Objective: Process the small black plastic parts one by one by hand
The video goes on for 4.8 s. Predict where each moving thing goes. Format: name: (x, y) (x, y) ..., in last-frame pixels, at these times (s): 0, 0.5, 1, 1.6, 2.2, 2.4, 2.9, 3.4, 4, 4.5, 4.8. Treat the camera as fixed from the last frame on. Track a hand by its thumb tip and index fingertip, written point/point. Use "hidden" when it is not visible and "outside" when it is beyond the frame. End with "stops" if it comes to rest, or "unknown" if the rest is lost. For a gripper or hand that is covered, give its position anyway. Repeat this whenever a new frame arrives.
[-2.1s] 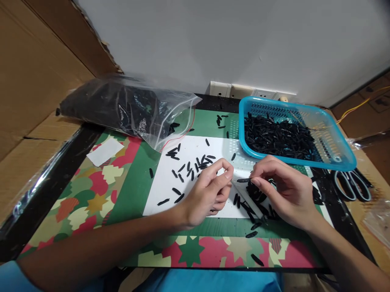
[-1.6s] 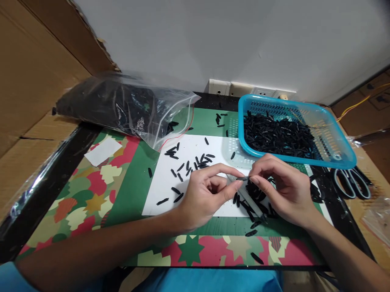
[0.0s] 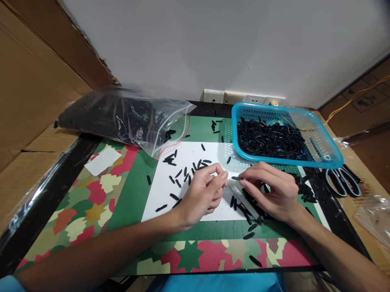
small black plastic part: hidden hidden hidden hidden hidden (234, 195) (239, 188) (238, 184) (236, 182) (272, 146) hidden
handful of black plastic parts: hidden hidden hidden (210, 195) (218, 203) (221, 206) hidden hidden hidden hidden hidden
left hand: (230, 171)/(221, 184) (232, 172)/(221, 191) (231, 168)/(223, 186) (223, 164)/(232, 173) (219, 170)/(246, 178) (227, 172)/(244, 185) (245, 180)/(235, 187) (243, 178)/(227, 186) (240, 175)/(226, 185) (234, 170)/(229, 182) (226, 163)/(228, 177)
right hand: (242, 180)/(239, 182) (235, 182)/(235, 183) (240, 177)/(237, 178) (269, 152)/(272, 144) (224, 205)/(224, 210) (238, 199)/(232, 198) (243, 192)/(242, 189) (247, 186)/(243, 190) (245, 183)/(239, 182) (278, 154)/(274, 153) (247, 187)/(242, 189)

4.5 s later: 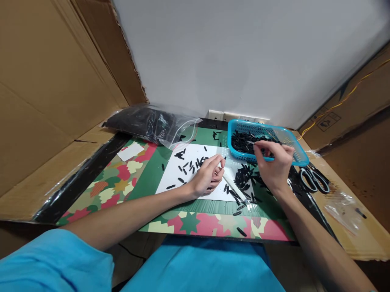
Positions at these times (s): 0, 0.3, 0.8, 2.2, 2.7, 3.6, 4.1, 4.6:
left hand: (225, 155)/(222, 167) (220, 151)/(221, 164) (220, 152)/(225, 167) (226, 159)/(218, 175) (225, 160)/(220, 172) (211, 151)/(208, 162) (217, 151)/(220, 162) (219, 150)/(233, 156)
right hand: (255, 147)/(253, 148) (233, 168)/(230, 170) (214, 191)/(211, 190) (233, 166)/(229, 169) (233, 167)/(230, 169) (235, 167)/(232, 170) (236, 174)/(236, 181) (218, 181)/(214, 182)

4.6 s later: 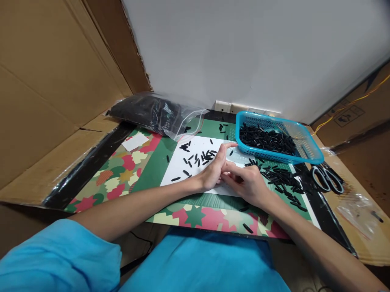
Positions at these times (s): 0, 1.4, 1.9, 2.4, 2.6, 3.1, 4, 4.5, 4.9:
left hand: (227, 142)/(240, 149) (238, 155)/(230, 160) (234, 151)/(228, 162) (235, 151)/(227, 164) (235, 152)/(229, 166) (225, 143)/(233, 156) (232, 147)/(237, 161) (235, 152)/(227, 165) (235, 151)/(225, 166)
right hand: (224, 174)/(220, 175) (240, 158)/(241, 154) (238, 160)/(237, 160) (240, 159)/(238, 160) (245, 154)/(242, 156) (240, 158)/(236, 155) (224, 174)/(223, 177) (239, 157)/(239, 159) (239, 157)/(240, 161)

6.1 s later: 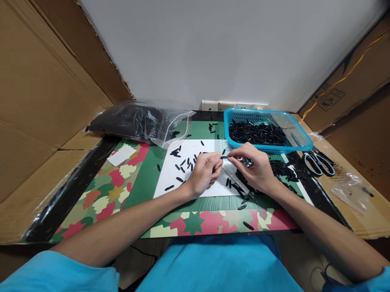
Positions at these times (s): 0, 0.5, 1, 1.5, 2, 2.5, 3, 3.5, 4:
small black plastic part: hidden hidden hidden hidden hidden (207, 184) (225, 160) stops
left hand: (224, 153)/(215, 168) (223, 152)/(218, 168) (222, 152)/(219, 166) (217, 149)/(220, 158) (218, 150)/(226, 157) (219, 153)/(223, 162) (225, 155)/(218, 167) (223, 155)/(217, 169) (226, 152)/(217, 169)
right hand: (229, 158)/(228, 160) (229, 158)/(229, 161) (248, 144)/(248, 150) (249, 144)/(246, 136) (212, 190)/(208, 196) (216, 188)/(213, 190) (231, 161)/(228, 162) stops

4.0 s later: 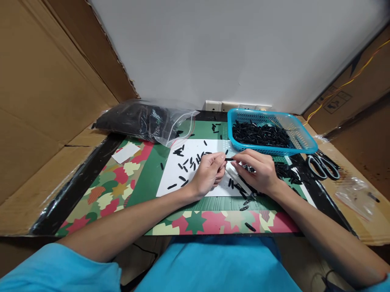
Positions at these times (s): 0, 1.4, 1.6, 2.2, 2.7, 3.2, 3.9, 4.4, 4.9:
small black plastic part: hidden hidden hidden hidden hidden hidden (235, 173) (232, 160) (231, 159)
handful of black plastic parts: hidden hidden hidden (209, 176) (219, 178) hidden hidden hidden hidden
left hand: (230, 151)/(220, 169) (225, 151)/(221, 165) (215, 146)/(216, 156) (211, 147)/(218, 157) (224, 158)/(227, 163) (212, 147)/(203, 161) (233, 154)/(223, 176) (232, 155)/(225, 171) (231, 154)/(221, 168)
right hand: (234, 162)/(231, 163) (247, 147)/(246, 151) (253, 137)/(255, 134) (214, 190)/(212, 190) (222, 172)/(216, 171) (227, 200)/(232, 199) (235, 173)/(237, 174) (235, 165)/(237, 162) (235, 160)/(233, 161)

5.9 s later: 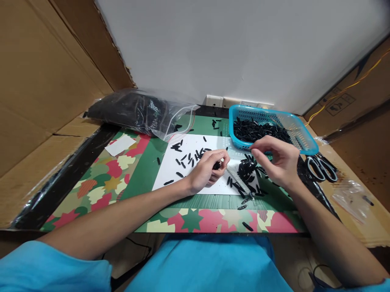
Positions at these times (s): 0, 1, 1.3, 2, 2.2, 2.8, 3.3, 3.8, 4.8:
small black plastic part: hidden (221, 167) (225, 165) (229, 157) (228, 157) (230, 156) (229, 155) (236, 152) hidden
left hand: (228, 152)/(223, 166) (229, 146)/(228, 162) (227, 146)/(227, 163) (228, 151)/(221, 165) (228, 150)/(221, 164) (229, 151)/(221, 161) (229, 150)/(221, 158) (226, 148)/(225, 158) (231, 151)/(226, 164)
right hand: (254, 150)/(251, 153) (226, 168)/(223, 169) (229, 163)/(229, 165) (233, 157)/(232, 160) (232, 158)/(232, 160) (235, 157)/(234, 157) (232, 158)/(231, 160) (241, 155)/(238, 156) (235, 161)/(233, 164)

